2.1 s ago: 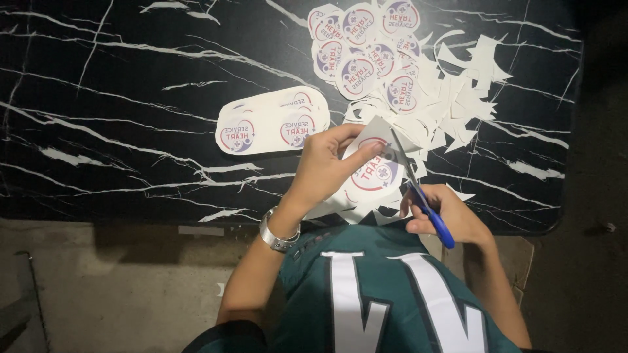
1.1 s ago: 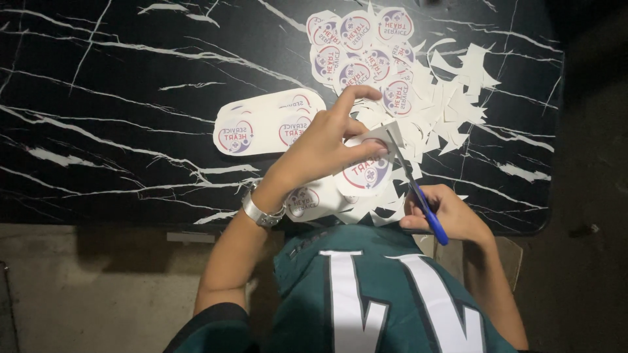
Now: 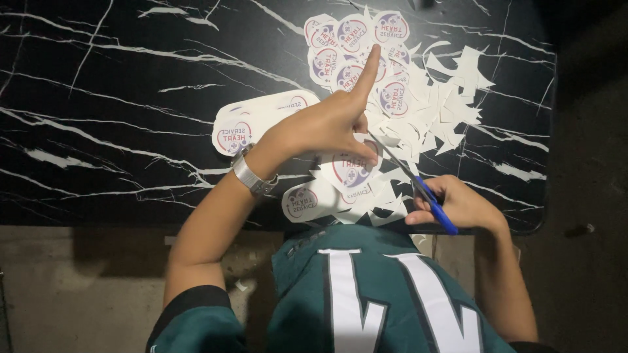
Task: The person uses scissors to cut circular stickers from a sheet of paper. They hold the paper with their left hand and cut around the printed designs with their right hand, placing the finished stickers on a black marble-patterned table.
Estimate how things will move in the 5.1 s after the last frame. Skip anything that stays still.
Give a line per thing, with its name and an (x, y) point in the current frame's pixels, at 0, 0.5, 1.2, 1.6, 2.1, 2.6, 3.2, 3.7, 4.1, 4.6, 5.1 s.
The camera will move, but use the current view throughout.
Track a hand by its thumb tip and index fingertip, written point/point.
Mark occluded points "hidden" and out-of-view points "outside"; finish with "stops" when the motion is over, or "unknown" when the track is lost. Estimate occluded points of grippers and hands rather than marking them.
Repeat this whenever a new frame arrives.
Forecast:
blue-handled scissors: (412, 179) (419, 168) (425, 118) (410, 163) (393, 187) (391, 192) (383, 192) (381, 195) (407, 194) (401, 184) (399, 202)
round Heart Service sticker: (354, 165) (382, 142) (409, 74) stops
Heart Service sticker with white paper margin: (301, 202) (301, 202) (313, 194) (314, 187) (316, 181) (337, 169) (342, 186) (353, 176) (353, 176) (353, 176) (359, 180)
Heart Service sticker with white paper margin: (360, 193) (360, 193) (363, 182) (352, 172) (340, 124) (398, 128) (403, 145) (484, 122) stops
left hand: (374, 163)/(370, 45) (384, 141)/(380, 76) (332, 213)/(311, 169) (328, 202)/(314, 178) (323, 159)/(316, 144) (352, 148)/(351, 128) (363, 163)/(356, 128) (356, 139)/(325, 97) (386, 162)/(363, 116) (385, 172)/(371, 148) (383, 180)/(362, 157)
right hand: (410, 223)/(427, 213) (395, 191)/(389, 190) (405, 124)/(403, 125) (392, 183)/(393, 182) (385, 210)/(387, 204) (393, 229)/(392, 221) (387, 225)/(392, 225) (378, 216)/(393, 228) (398, 210)/(416, 229) (394, 203)/(404, 218) (391, 221)/(404, 232)

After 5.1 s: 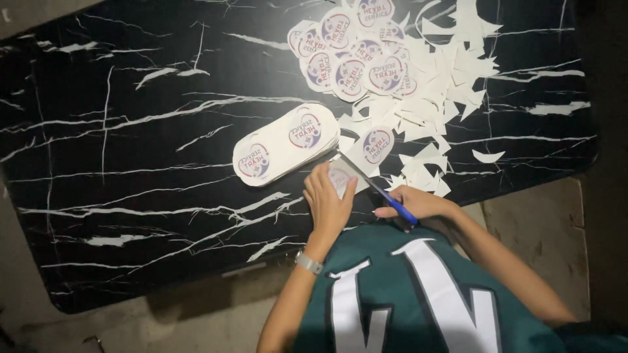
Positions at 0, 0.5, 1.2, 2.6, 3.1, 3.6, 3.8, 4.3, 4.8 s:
blue-handled scissors: (381, 192) (384, 182) (379, 182) (371, 185) (376, 181) (375, 180) (379, 181) (385, 180) (384, 180)
Heart Service sticker with white paper margin: (341, 179) (325, 169) (311, 160) (309, 164) (321, 166) (321, 165) (318, 165) (322, 167) (331, 168)
left hand: (354, 179)/(327, 162) (318, 165)/(311, 155) (300, 163)/(288, 147) (309, 161)/(294, 150) (327, 164)/(302, 143) (325, 164)/(298, 140) (323, 165)/(295, 134) (329, 170)/(301, 124) (340, 172)/(312, 123)
right hand: (377, 214)/(395, 220) (383, 209)/(398, 208) (379, 216)/(389, 208) (376, 224)/(391, 217) (381, 225)/(397, 211) (379, 219)/(394, 213) (382, 220)/(398, 212) (393, 227)/(413, 208) (392, 230)/(406, 209)

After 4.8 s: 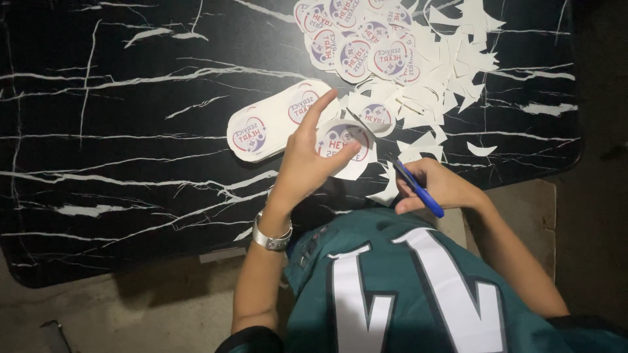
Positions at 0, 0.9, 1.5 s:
blue-handled scissors: (396, 164) (431, 113) (421, 115)
Heart Service sticker with white paper margin: (343, 146) (363, 145) (361, 130)
left hand: (358, 147)/(335, 93) (363, 142)/(354, 115) (343, 136)/(338, 117)
right hand: (399, 215)/(415, 196) (395, 139)/(389, 136) (393, 143)/(388, 147)

